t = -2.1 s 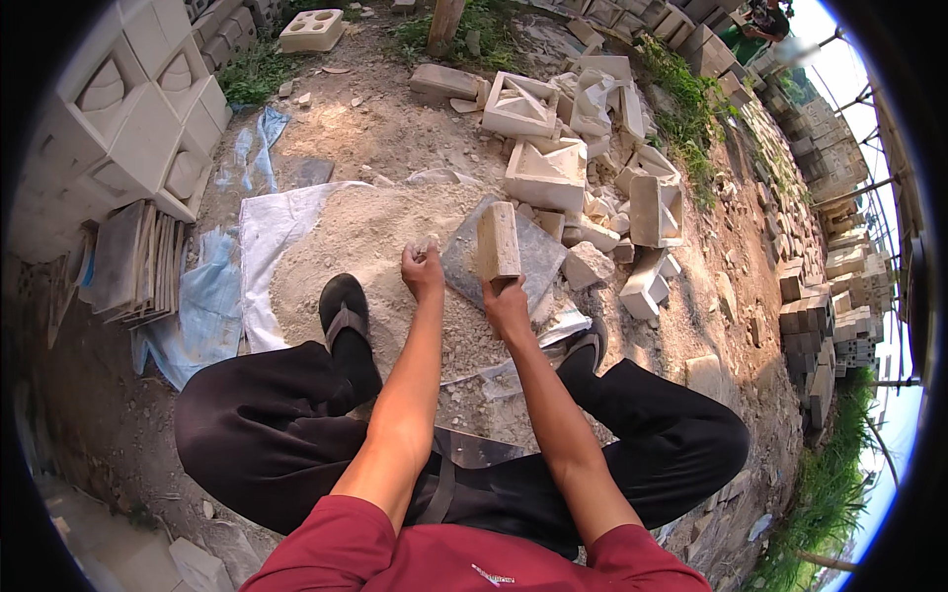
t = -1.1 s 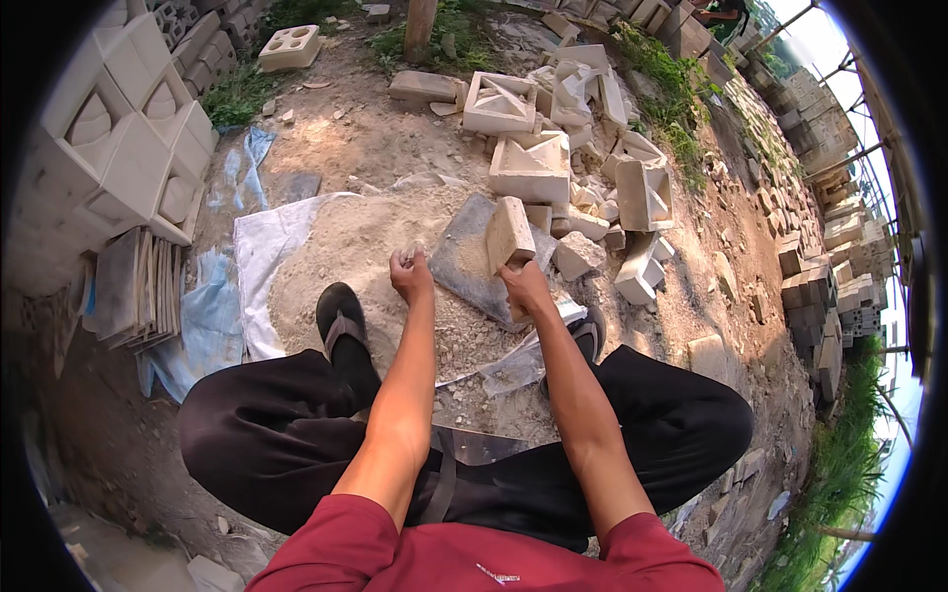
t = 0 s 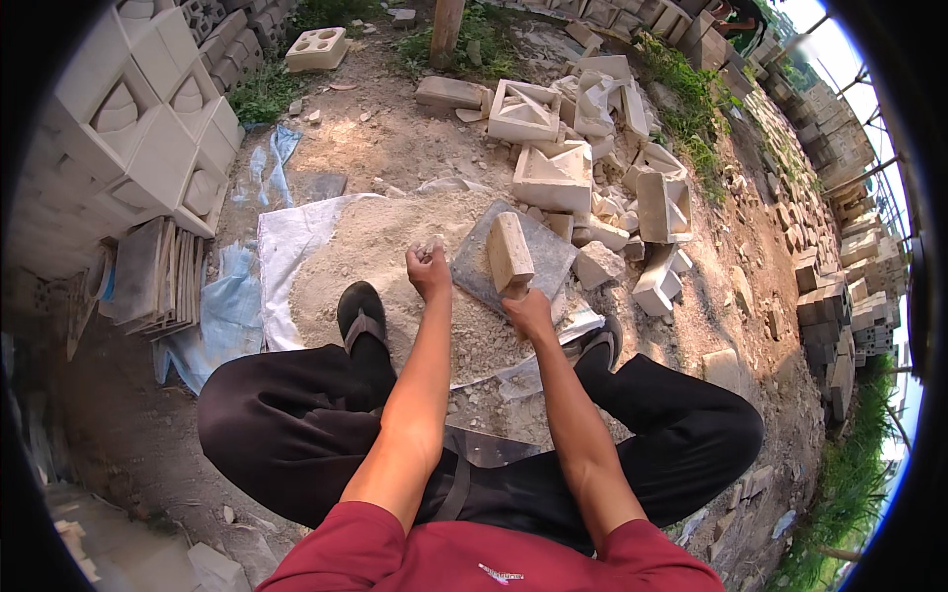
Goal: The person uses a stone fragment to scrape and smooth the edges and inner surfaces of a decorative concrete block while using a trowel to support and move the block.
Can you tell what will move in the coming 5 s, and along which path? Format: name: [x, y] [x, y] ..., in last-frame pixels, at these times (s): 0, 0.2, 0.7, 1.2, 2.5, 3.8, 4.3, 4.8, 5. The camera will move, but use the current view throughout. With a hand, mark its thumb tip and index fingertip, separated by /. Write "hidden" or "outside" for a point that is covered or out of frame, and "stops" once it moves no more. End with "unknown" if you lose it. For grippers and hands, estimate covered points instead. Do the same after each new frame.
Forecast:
wooden block-headed mallet: [510, 258] [508, 248] [484, 248] [497, 245] [504, 250] [493, 245] [497, 238] [506, 247] [527, 237]
small white stone fragment: [425, 253] [429, 226] [448, 134] [462, 217] hidden hidden hidden hidden hidden
left hand: [440, 238]/[420, 241] [445, 217]/[422, 214] [450, 149]/[461, 118] [456, 223]/[473, 206] [448, 232]/[465, 216] [437, 233]/[457, 217] [441, 237]/[460, 220] [443, 237]/[459, 221] [453, 237]/[470, 220]
right hand: [506, 298]/[522, 298] [497, 300]/[510, 301] [485, 296]/[496, 299] [498, 298]/[510, 302] [500, 301]/[509, 308] [482, 302]/[489, 311] [480, 295]/[490, 304] [492, 295]/[503, 302] [508, 288]/[514, 299]

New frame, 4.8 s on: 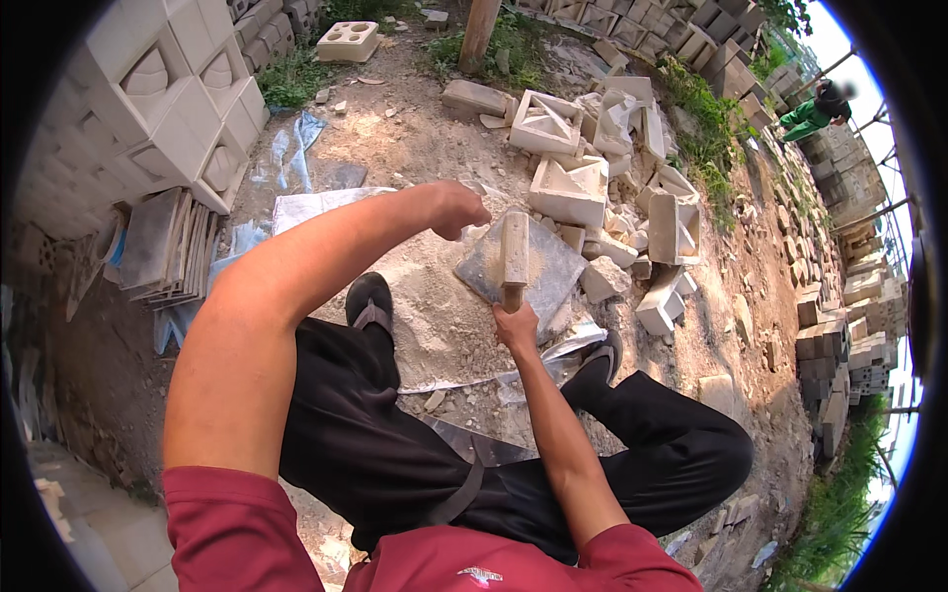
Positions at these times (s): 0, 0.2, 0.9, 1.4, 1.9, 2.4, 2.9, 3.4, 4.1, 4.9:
wooden block-headed mallet: [514, 255] [535, 247] [527, 258] [509, 255] [534, 248] [565, 255] [546, 261] [529, 258] [513, 253] [538, 254]
left hand: [455, 238]/[472, 224] [465, 238]/[483, 224] [469, 239]/[489, 225] [462, 244]/[481, 230] [452, 253]/[469, 236] [464, 248]/[480, 235] [469, 247]/[487, 235] [458, 249]/[476, 236] [461, 251]/[480, 239] [472, 248]/[491, 234]
right hand: [496, 300]/[506, 308] [513, 295]/[517, 306] [509, 302]/[518, 314] [491, 304]/[501, 319] [510, 296]/[514, 308] [534, 297]/[536, 308] [524, 305]/[527, 315] [508, 300]/[513, 314] [498, 305]/[502, 313] [516, 303]/[521, 312]

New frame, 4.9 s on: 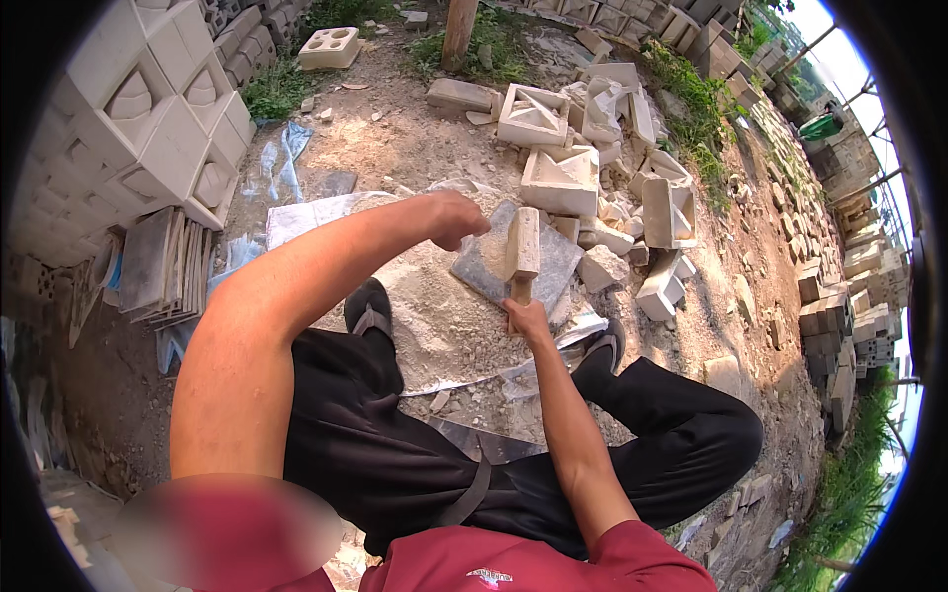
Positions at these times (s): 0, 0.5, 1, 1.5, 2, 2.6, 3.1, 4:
wooden block-headed mallet: [523, 249] [527, 251] [512, 246] [512, 232] [524, 244] [501, 243] [498, 233] [495, 247]
left hand: [456, 249]/[473, 233] [451, 250]/[469, 236] [450, 251]/[466, 236] [440, 252]/[455, 237] stops
right hand: [506, 300]/[511, 308] [505, 301]/[508, 311] [486, 296]/[488, 303] [491, 290]/[496, 295] [498, 299]/[502, 307] [485, 299]/[494, 306] [477, 293]/[481, 298] [473, 312]/[475, 316]

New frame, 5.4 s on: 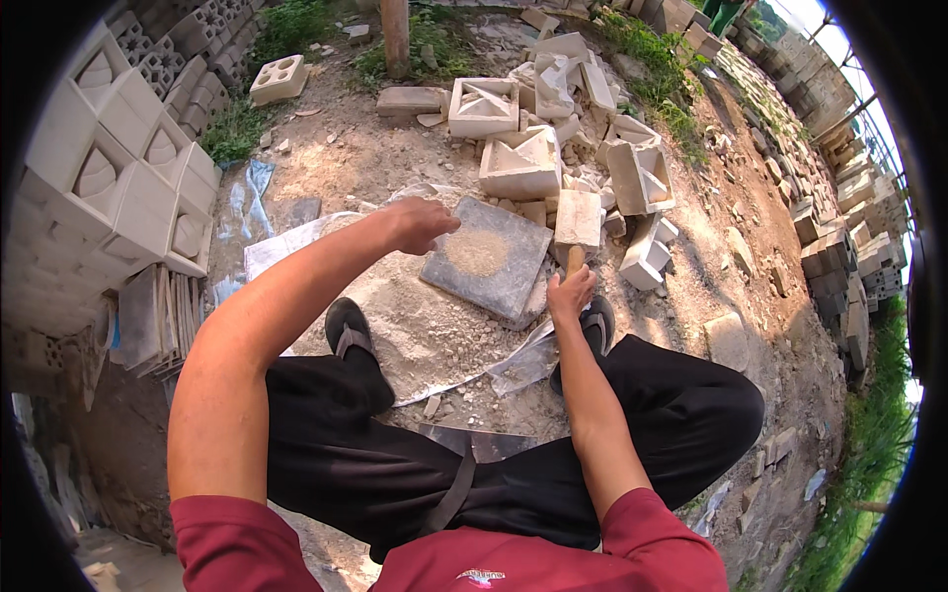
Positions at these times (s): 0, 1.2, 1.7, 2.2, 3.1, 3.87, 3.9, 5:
grey square tile: [486, 256] [478, 235] [506, 223] [502, 235] [509, 188] [516, 215] [513, 213] [486, 257]
left hand: [429, 245]/[439, 230] [400, 240]/[413, 223] [385, 240]/[398, 223] [382, 242]/[396, 227] [389, 251]/[404, 234] [387, 251]/[404, 233] [385, 251]/[401, 232] [428, 229]/[436, 212]
right hand: [553, 270]/[578, 263] [516, 216]/[531, 211] [535, 201]/[548, 192] [553, 218]/[564, 217] [544, 176]/[557, 162] [547, 202]/[562, 187] [547, 202]/[563, 188] [564, 256]/[587, 254]

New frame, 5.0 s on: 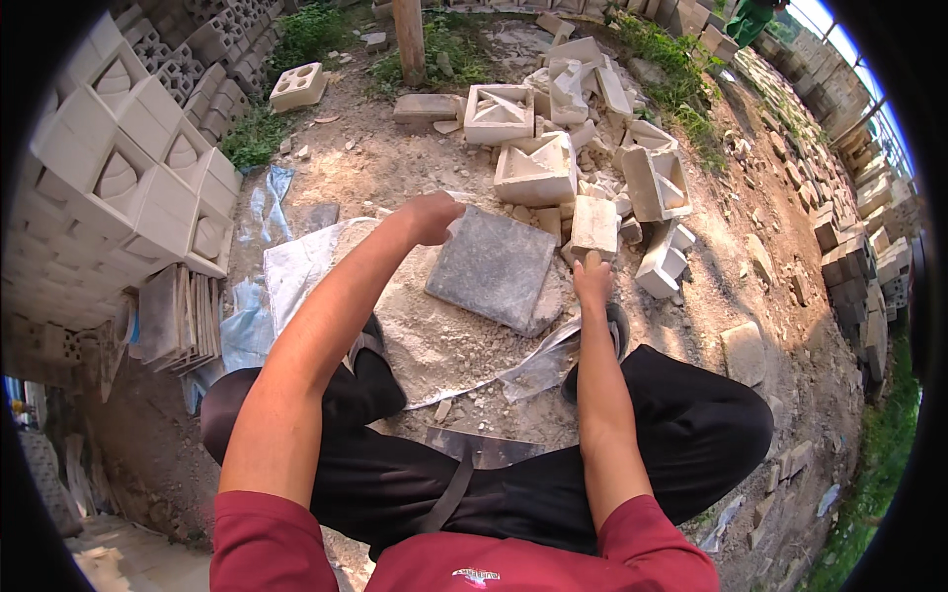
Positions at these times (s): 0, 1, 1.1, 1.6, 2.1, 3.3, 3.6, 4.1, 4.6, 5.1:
wooden block-headed mallet: [594, 231] [599, 227] [598, 232] [603, 225] [535, 239] [503, 226] [499, 237] [503, 226] [505, 240] [503, 248]
small white stone fragment: hidden [467, 264] [486, 263] [484, 263] [481, 263] [496, 270] stops
left hand: [449, 233]/[457, 217] [473, 264]/[465, 270] [488, 269]/[483, 270] [503, 315]/[502, 303] [483, 266]/[474, 263] [490, 271]/[487, 269] [490, 270]/[488, 268] [486, 270]/[486, 270] [488, 271]/[482, 267] [487, 272]/[480, 274]
right hand: [585, 264]/[608, 262] [581, 277]/[598, 275] [579, 278]/[597, 277] [580, 260]/[599, 264] [528, 281]/[528, 285] [508, 283]/[523, 275] [508, 289]/[522, 282] [506, 283]/[522, 276] [506, 291]/[521, 285] [507, 295]/[521, 290]

